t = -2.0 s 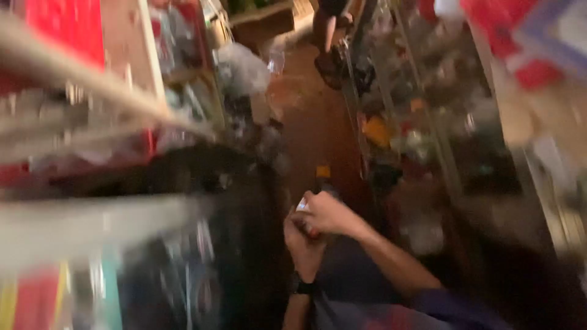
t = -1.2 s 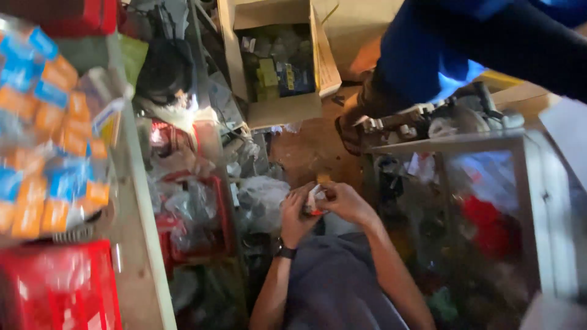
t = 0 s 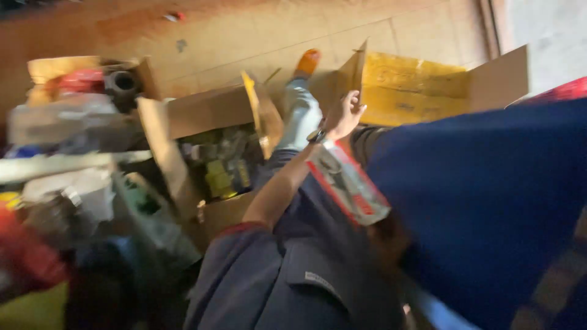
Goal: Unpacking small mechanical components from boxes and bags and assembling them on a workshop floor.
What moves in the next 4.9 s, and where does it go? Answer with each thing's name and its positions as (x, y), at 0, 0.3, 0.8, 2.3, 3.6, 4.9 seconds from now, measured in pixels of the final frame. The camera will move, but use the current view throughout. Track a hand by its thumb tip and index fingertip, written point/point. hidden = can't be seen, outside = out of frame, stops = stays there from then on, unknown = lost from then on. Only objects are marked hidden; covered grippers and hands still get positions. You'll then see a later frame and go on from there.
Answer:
red and white connecting rod kit box: (349, 182) (365, 90) (398, 0) outside outside outside
left hand: (365, 106)/(360, 95) (354, 70)/(350, 65) outside outside outside outside
right hand: (379, 234)/(392, 213) (377, 113)/(388, 103) (402, 6)/(412, 14) outside outside outside

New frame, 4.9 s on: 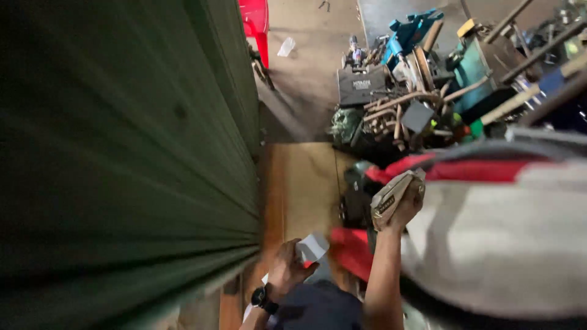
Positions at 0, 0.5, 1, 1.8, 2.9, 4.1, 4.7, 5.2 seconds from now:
red and white connecting rod kit box: (295, 261) (283, 99) outside hidden outside outside outside outside
gold foil pouch: (394, 197) (339, 90) outside outside outside outside outside outside
left hand: (315, 267)/(300, 241) (296, 74)/(281, 72) outside unknown
right hand: (414, 184)/(412, 182) (337, 77)/(323, 87) outside outside outside outside outside outside

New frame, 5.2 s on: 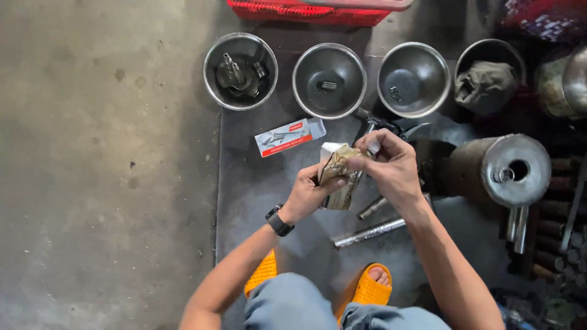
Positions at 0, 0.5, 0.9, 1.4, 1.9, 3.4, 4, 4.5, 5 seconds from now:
gold foil pouch: (340, 174) (345, 195) (348, 200) (347, 198) (301, 197) (329, 227) (365, 184) (343, 197) (311, 180)
left hand: (345, 181)/(342, 174) (333, 174)/(331, 189) (327, 164)/(335, 180) (340, 261)/(362, 250) (321, 199)/(316, 177) (344, 183)/(346, 194) (359, 169)/(366, 171) (343, 172)/(348, 177) (295, 167)/(304, 162)
right hand: (342, 161)/(355, 144) (353, 169)/(365, 166) (379, 160)/(375, 159) (343, 184)/(343, 164) (318, 188)/(320, 177) (348, 207)/(341, 193) (365, 173)/(372, 164) (350, 180)/(351, 184) (326, 215)/(337, 180)

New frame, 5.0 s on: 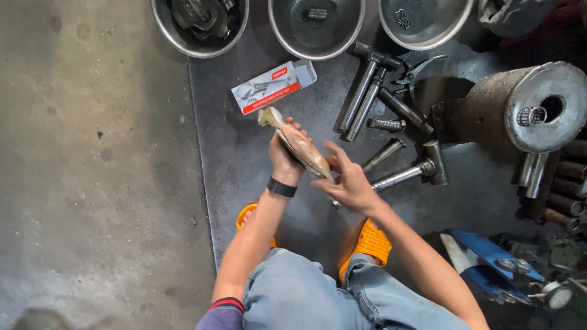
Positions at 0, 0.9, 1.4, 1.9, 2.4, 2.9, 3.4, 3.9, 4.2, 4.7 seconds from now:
gold foil pouch: (295, 144) (312, 103) stops
brown wrapping paper: (301, 148) (287, 163) (313, 161) (296, 171) (275, 168) (284, 161) (285, 162) (277, 155) (267, 151) (267, 151)
small clear plastic bag: hidden hidden hidden hidden hidden hidden (300, 162) (297, 161) (293, 164) (287, 147)
steel crank pin: hidden hidden hidden hidden hidden hidden (294, 162) (297, 161) (296, 166) (285, 147)
left hand: (281, 127)/(291, 120) (273, 158)/(267, 137) (317, 160)/(291, 123) (286, 166)/(288, 168) (249, 153)/(253, 168) (277, 153)/(276, 158) (264, 156)/(255, 143) (268, 139)/(273, 127) (269, 149)/(272, 140) (279, 152)/(277, 135)
right hand: (317, 182)/(328, 140) (328, 166)/(333, 147) (317, 166)/(317, 151) (325, 147)/(289, 145) (286, 171)/(286, 142) (285, 170)/(306, 149) (324, 158)/(320, 153) (305, 166)/(308, 163) (303, 167)/(305, 163) (320, 155)/(319, 140)

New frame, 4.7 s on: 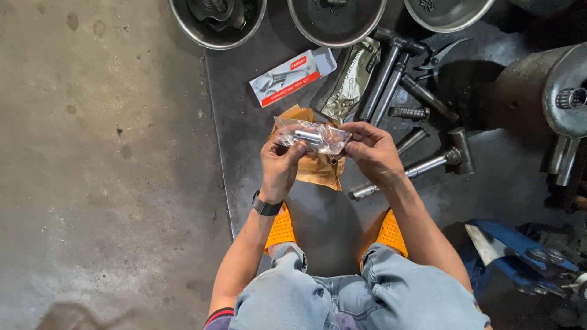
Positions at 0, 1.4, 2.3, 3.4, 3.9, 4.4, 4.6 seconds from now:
small clear plastic bag: (311, 137) (327, 157) (319, 156) (321, 160) (326, 162) (329, 167) (329, 162)
steel crank pin: (308, 137) (329, 161) (317, 172) (319, 170) (328, 170) stops
left hand: (305, 141)/(300, 125) (327, 167)/(331, 156) (315, 149)/(313, 149) (316, 150)/(313, 143) (317, 154)/(321, 146) (333, 154)/(331, 139) (329, 144)/(335, 144)
right hand: (345, 144)/(343, 129) (331, 145)/(340, 151) (329, 145)/(341, 141) (329, 152)/(332, 152) (320, 151)/(322, 149) (331, 152)/(338, 146) (328, 146)/(335, 140)

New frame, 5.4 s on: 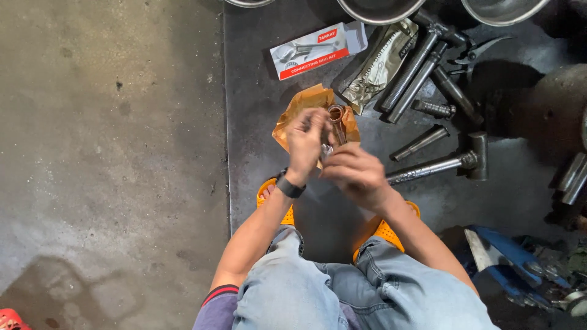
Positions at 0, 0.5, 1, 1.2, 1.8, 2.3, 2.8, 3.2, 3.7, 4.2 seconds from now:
small clear plastic bag: (326, 147) (322, 146) (340, 146) (334, 161) (303, 123) (316, 106) stops
steel crank pin: (327, 151) (322, 151) (336, 152) (332, 166) hidden hidden hidden (393, 144) (374, 144) (364, 140)
metal connecting rod: (338, 127) (338, 127) (338, 127) (338, 127) (337, 120) (372, 128) (340, 147) (322, 143) (331, 156) (337, 158)
copper needle roller bearing: hidden hidden hidden hidden hidden (375, 107) (353, 130) (333, 126) (347, 137) (354, 138)
left hand: (322, 109)/(331, 115) (323, 116)/(325, 113) (323, 158)/(332, 152) (334, 175)/(333, 163) (305, 141)/(293, 133) (338, 131)/(317, 92) (341, 131)/(343, 116) (335, 136)/(329, 112) (348, 147)/(347, 128) (332, 131)/(345, 115)
right hand: (332, 163)/(325, 177) (315, 167)/(319, 148) (327, 164)/(332, 151) (329, 171)/(325, 156) (325, 133)/(333, 121) (359, 127)/(367, 122) (347, 143)/(353, 138) (382, 149)/(392, 130) (369, 153)/(378, 133) (358, 149)/(363, 130)

